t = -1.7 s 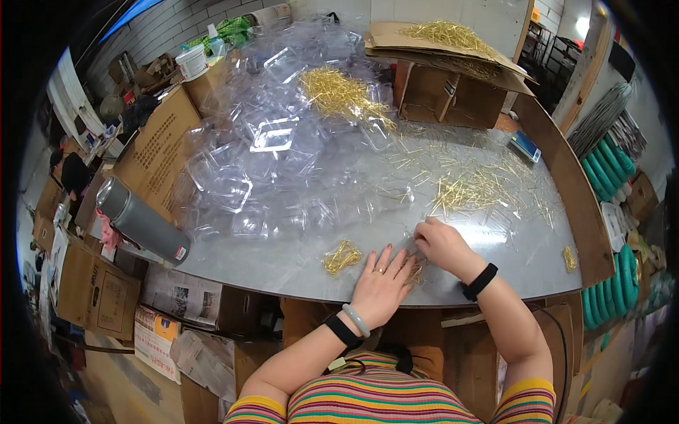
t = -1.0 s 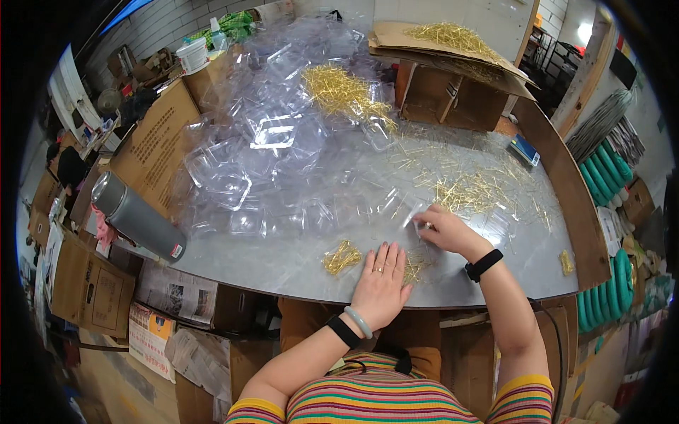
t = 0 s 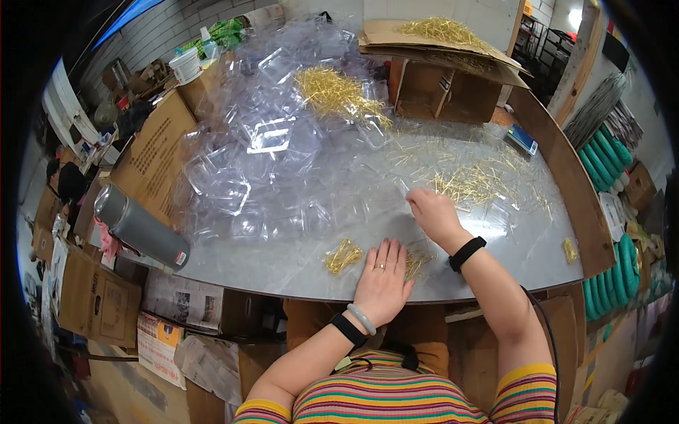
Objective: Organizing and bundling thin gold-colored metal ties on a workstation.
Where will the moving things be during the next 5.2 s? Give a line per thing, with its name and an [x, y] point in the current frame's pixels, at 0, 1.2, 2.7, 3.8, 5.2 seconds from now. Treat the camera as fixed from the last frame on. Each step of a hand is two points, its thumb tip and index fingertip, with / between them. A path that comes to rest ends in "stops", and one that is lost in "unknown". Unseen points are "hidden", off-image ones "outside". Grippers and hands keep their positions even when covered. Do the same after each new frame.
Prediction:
small bundle of gold ties: [415, 264] [418, 269] [414, 273] [403, 274] [402, 281]
left hand: [411, 282]/[401, 249] [414, 282]/[408, 252] [404, 285]/[410, 261] [395, 288]/[402, 248] [388, 286]/[398, 268]
right hand: [412, 202]/[412, 201] [395, 227]/[377, 217] [421, 289]/[422, 260] [402, 288]/[407, 252] [462, 243]/[451, 229]

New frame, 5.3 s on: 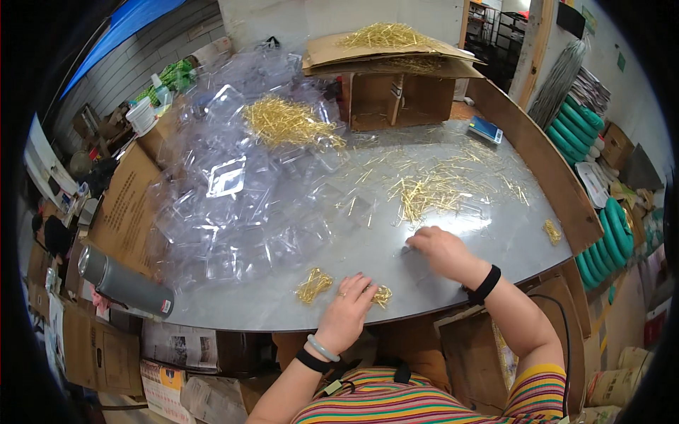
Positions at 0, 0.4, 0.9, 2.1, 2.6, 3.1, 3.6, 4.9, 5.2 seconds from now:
small bundle of gold ties: [381, 296] [384, 295] [384, 294] [381, 294] [382, 296] [383, 296] [374, 292] hidden [367, 295]
left hand: [369, 305]/[374, 286] [371, 303]/[376, 283] [371, 303]/[377, 284] [371, 301]/[375, 283] [370, 303]/[375, 284] [373, 302]/[373, 277] [369, 302]/[367, 274] [366, 309]/[372, 276] [365, 310]/[361, 271]
right hand: [427, 252]/[414, 243] [416, 232]/[403, 225] [409, 228]/[401, 221] [398, 233]/[389, 228] [388, 250]/[386, 243] [414, 265]/[405, 255] [382, 298]/[378, 276] [378, 311]/[376, 275] [377, 306]/[370, 282]

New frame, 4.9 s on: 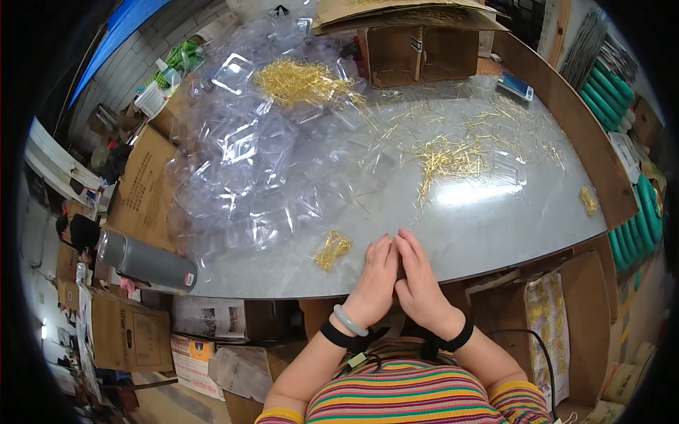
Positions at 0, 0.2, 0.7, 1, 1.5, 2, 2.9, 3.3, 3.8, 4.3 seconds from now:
clear plastic tray of gold ties: [332, 249] [332, 249] [332, 249] [340, 249] [374, 320] [383, 317] [378, 276] [393, 268] stops
small bundle of gold ties: hidden [393, 260] [389, 264] [391, 263] [391, 266] [385, 313] hidden hidden hidden hidden
left hand: [392, 275]/[399, 240] [391, 276]/[386, 234] [327, 283]/[323, 279] [323, 260]/[323, 265] [352, 322]/[356, 324] [371, 315]/[375, 318] [391, 292]/[363, 257] [393, 287]/[380, 248] [392, 283]/[383, 248] [392, 286]/[386, 251]
right hand: [404, 278]/[402, 238] [404, 272]/[396, 246] [411, 272]/[398, 252] [417, 273]/[399, 251] [415, 275]/[399, 252] [406, 321]/[392, 299] [397, 276]/[387, 263] [404, 274]/[408, 241] [410, 262]/[409, 235] [399, 278]/[411, 241]

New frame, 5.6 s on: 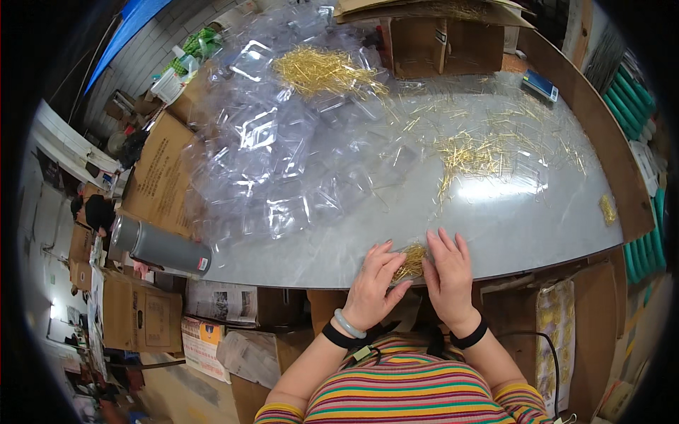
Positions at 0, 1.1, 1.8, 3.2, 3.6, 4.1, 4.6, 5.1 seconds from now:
clear plastic tray of gold ties: [411, 263] [389, 270] [413, 256] [402, 259] [398, 257] [410, 255] [575, 228] [597, 217]
left hand: [407, 283]/[402, 254] [405, 283]/[379, 225] [412, 286]/[410, 242] [414, 298]/[397, 237] [415, 300]/[389, 231] [408, 286]/[389, 230] [410, 288]/[394, 238] [407, 285]/[395, 242]
right hand: [422, 264]/[427, 237] [399, 270]/[406, 234] [418, 284]/[421, 235] [424, 279]/[419, 244] [421, 278]/[412, 245] [424, 278]/[420, 245] [570, 246]/[584, 228] [541, 206]/[544, 184]

